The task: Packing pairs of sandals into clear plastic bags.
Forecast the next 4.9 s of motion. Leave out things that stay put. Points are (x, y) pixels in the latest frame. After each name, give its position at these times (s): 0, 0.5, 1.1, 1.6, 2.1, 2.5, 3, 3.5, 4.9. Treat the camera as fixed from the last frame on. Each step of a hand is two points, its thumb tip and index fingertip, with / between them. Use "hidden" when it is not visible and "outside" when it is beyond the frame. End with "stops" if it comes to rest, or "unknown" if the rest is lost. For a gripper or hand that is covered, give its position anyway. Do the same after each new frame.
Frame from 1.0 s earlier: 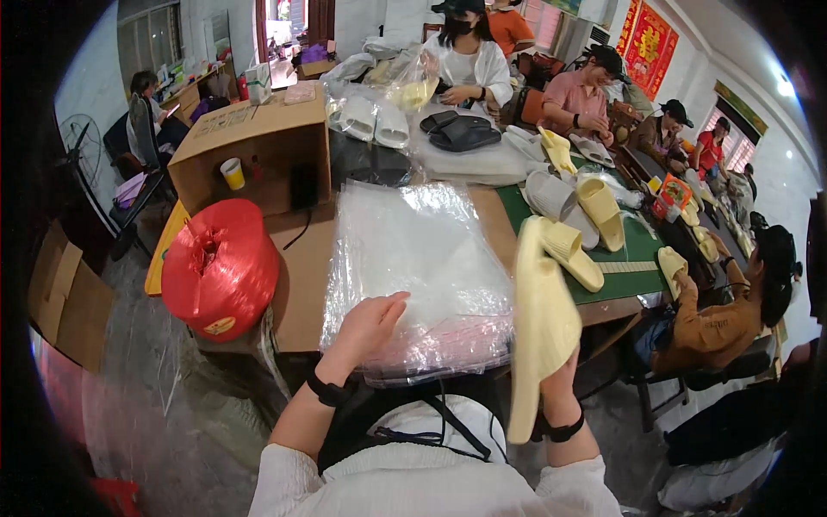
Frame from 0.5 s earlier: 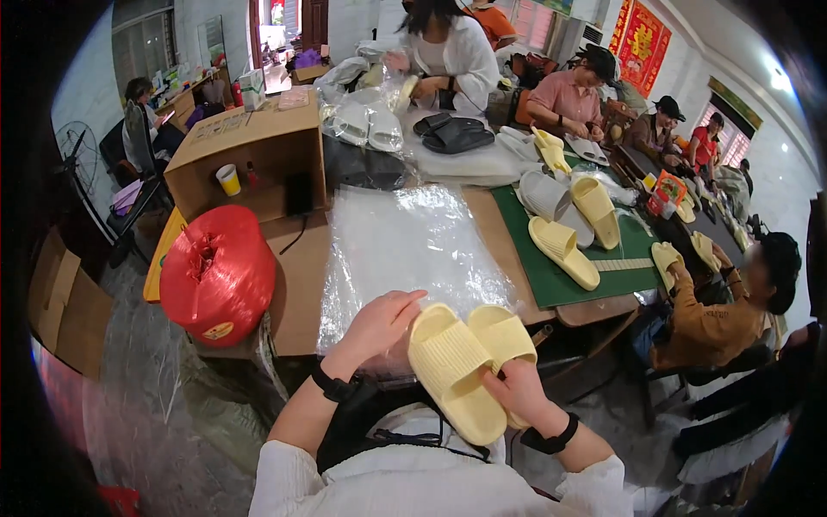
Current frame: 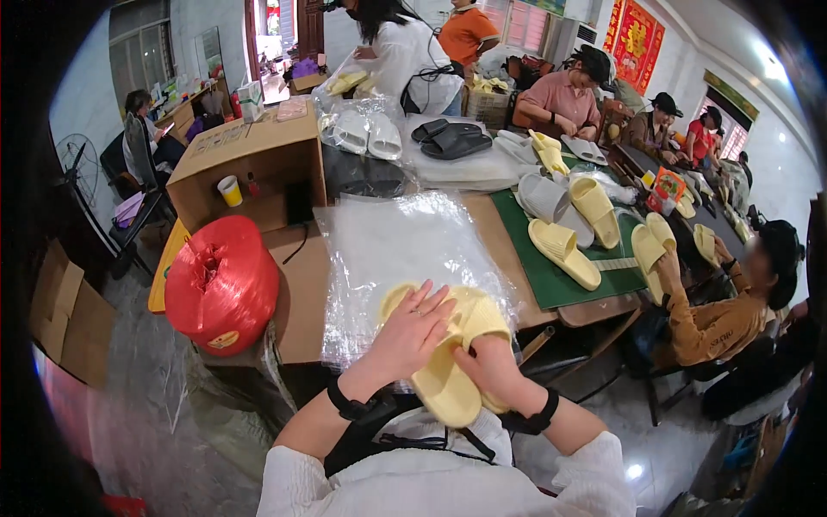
pair of yellow sandals: (448, 346) (429, 315) (411, 263) (407, 273) (413, 278) (412, 284) stops
left hand: (442, 327)/(452, 301) (449, 328)/(462, 302) (393, 336)/(392, 295) (357, 340)/(350, 310) (347, 346)/(345, 322) (338, 356)/(344, 338) (348, 366)/(359, 353) (349, 317)/(348, 320) (382, 327)/(352, 298)
right hand: (455, 350)/(472, 357) (434, 322)/(445, 322) (403, 280)/(423, 262) (478, 350)/(504, 307) (505, 351)/(505, 324) (497, 353)/(490, 334) (498, 357)/(494, 346) (496, 315)/(499, 323) (453, 322)/(489, 292)

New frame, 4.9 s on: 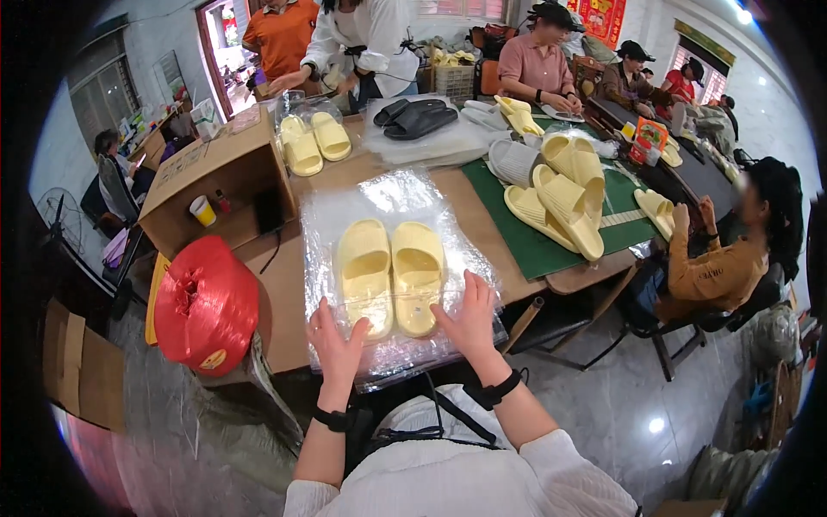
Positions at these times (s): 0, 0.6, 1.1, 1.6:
pair of yellow sandals: (390, 278) (383, 275) (375, 271) (372, 282)
clear plastic bag: (392, 271) (384, 270) (388, 271) (378, 282)
left hand: (365, 323)/(330, 298) (355, 321)/(348, 310) (352, 342)/(342, 306) (359, 349)/(363, 326)
right hand: (437, 307)/(469, 272) (429, 315)/(439, 292) (423, 320)/(432, 297) (411, 333)/(424, 316)

